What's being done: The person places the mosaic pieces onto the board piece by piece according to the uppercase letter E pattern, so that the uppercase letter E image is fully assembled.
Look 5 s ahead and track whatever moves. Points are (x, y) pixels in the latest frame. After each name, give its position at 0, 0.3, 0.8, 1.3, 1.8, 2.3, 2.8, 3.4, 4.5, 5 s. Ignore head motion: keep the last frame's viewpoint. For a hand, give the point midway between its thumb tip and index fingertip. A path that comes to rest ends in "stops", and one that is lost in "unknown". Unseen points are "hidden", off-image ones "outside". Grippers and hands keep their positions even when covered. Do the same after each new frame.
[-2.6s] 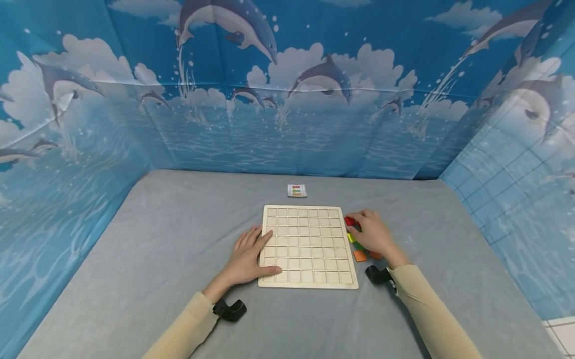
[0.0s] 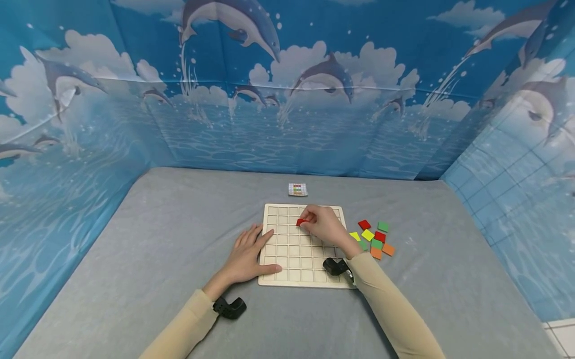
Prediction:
red square tile: (364, 224) (364, 224) (364, 224) (364, 224) (364, 224) (364, 224) (364, 224) (364, 223) (336, 218) (311, 223)
right hand: (309, 224) (304, 219) (304, 218) (304, 219) (312, 225) (357, 217) (373, 226) (373, 227) (344, 220) (322, 221)

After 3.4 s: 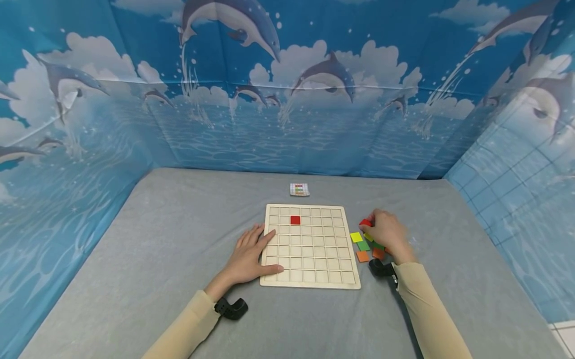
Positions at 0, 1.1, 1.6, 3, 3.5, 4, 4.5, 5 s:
red square tile: (366, 223) (338, 218) (313, 223) (306, 221) stops
right hand: (375, 227) (346, 220) (323, 222) (318, 220) (325, 223) (364, 234) (392, 243) (392, 241)

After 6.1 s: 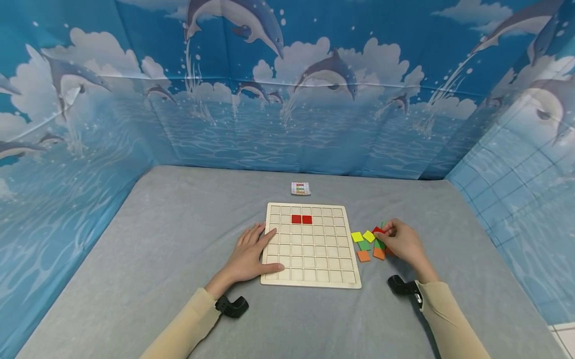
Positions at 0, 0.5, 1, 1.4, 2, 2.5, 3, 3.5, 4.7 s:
red square tile: (379, 230) (368, 220) (333, 221) (321, 219) stops
right hand: (389, 234) (377, 223) (343, 221) (332, 220) (327, 218) (328, 220) (340, 219) (358, 227) (364, 235)

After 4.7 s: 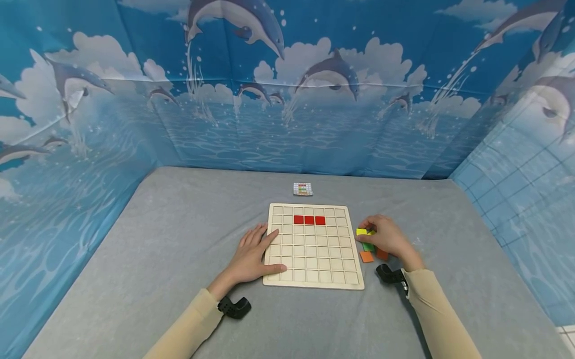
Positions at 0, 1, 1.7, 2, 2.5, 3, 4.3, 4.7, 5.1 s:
yellow square tile: (361, 232) (360, 231) (359, 229) (352, 228) (324, 233) (306, 231) (299, 230) stops
right hand: (367, 235) (368, 233) (368, 231) (360, 230) (334, 232) (315, 230) (307, 230) (308, 232) (311, 239)

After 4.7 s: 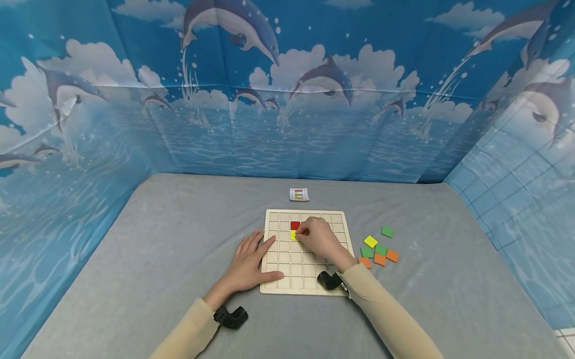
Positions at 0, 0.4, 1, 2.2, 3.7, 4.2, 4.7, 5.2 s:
green square tile: (387, 231) (387, 231) hidden (387, 233) (300, 245) (295, 245) stops
right hand: (304, 237) (307, 244) (356, 234) (395, 235) (311, 245) stops

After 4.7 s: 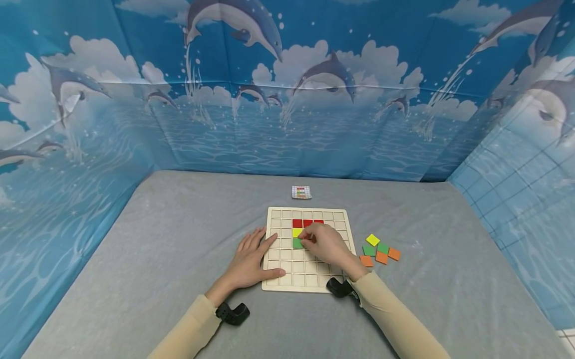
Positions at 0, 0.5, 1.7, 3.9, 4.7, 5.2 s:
green square tile: (369, 250) (369, 250) (369, 250) (338, 241) (318, 244) (309, 243)
right hand: (309, 242) (310, 242) (366, 249) (345, 242) (328, 244) (319, 242)

